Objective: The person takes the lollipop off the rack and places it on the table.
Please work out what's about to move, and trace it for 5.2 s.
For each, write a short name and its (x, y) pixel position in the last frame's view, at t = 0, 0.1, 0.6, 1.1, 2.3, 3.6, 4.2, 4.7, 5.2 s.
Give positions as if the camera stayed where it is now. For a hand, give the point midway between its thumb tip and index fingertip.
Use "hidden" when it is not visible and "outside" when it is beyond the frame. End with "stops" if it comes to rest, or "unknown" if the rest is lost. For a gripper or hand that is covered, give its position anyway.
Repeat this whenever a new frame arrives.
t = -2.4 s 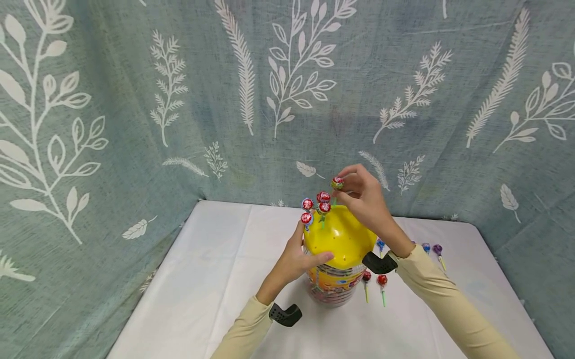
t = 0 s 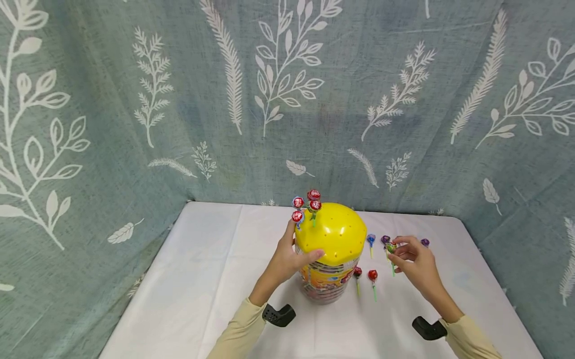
green lollipop: (391, 249) (391, 253) (392, 266) (390, 273) stops
green lollipop with red top: (315, 206) (315, 206) (315, 206) (315, 206) (315, 206) (314, 209) (325, 199) (354, 199) (384, 211)
right hand: (378, 249) (378, 251) (379, 265) (377, 272) (372, 231) (304, 211) (314, 204) (342, 205) (371, 216)

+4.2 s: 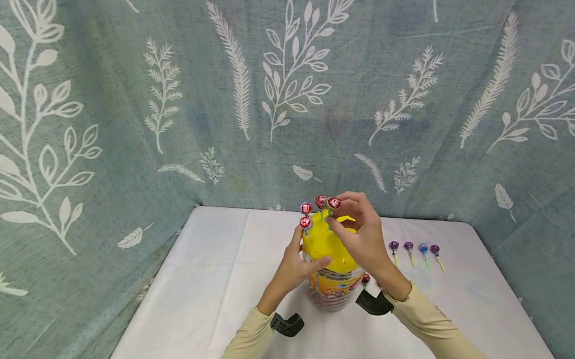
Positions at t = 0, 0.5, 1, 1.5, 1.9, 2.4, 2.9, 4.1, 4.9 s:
green lollipop with red top: (333, 204) (363, 205) (393, 216) (411, 235) (416, 248) (418, 265) (419, 276) (412, 283) (413, 283)
right hand: (322, 210) (350, 210) (380, 222) (398, 239) (403, 252) (406, 266) (406, 276) (406, 282) (393, 251)

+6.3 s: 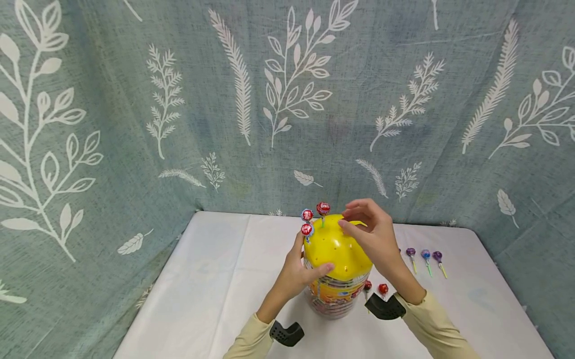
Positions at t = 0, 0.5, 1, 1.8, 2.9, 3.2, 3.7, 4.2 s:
dark red lollipop: (323, 209) (322, 209) (328, 205) (369, 206) (419, 234) (427, 245) (432, 258) (432, 272)
right hand: (333, 215) (312, 211) (317, 204) (357, 206) (406, 233) (413, 244) (418, 258) (419, 271)

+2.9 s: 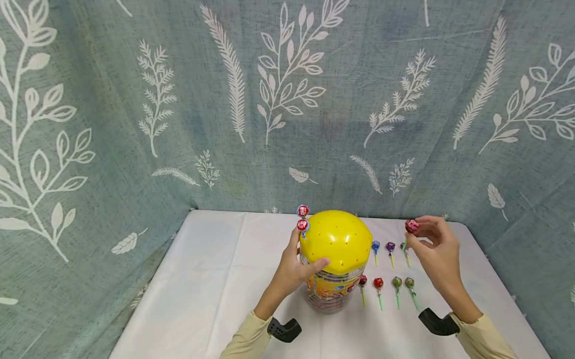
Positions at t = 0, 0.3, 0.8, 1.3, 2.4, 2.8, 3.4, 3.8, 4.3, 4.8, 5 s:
dark red lollipop: (411, 227) (419, 238) (424, 251) (424, 265) (428, 285) stops
right hand: (399, 227) (406, 238) (411, 252) (412, 265) (419, 287) (416, 276) (390, 251) (380, 239) (354, 231) (324, 224) (310, 224)

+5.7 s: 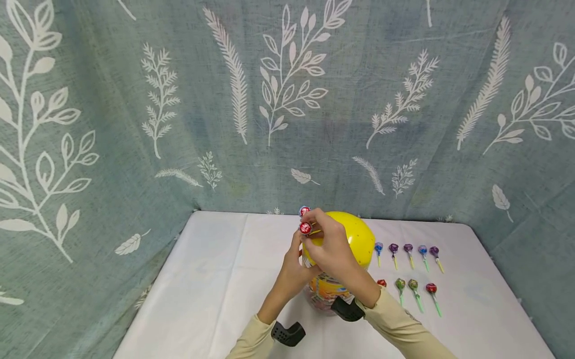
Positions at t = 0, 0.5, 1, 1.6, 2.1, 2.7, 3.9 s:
blue lollipop with red top: (305, 228) (307, 227) (328, 218) (353, 213) (373, 212) (394, 217) (441, 245)
right hand: (292, 230) (296, 227) (316, 219) (340, 215) (358, 215) (380, 222) (426, 245)

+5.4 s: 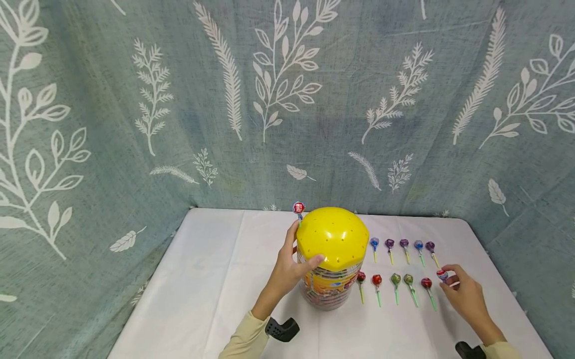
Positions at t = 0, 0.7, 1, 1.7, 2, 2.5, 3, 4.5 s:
blue lollipop with red top: (443, 275) (443, 287) stops
right hand: (430, 275) (432, 285) (434, 279) (404, 257) (395, 251) (378, 242) (364, 241) (287, 212)

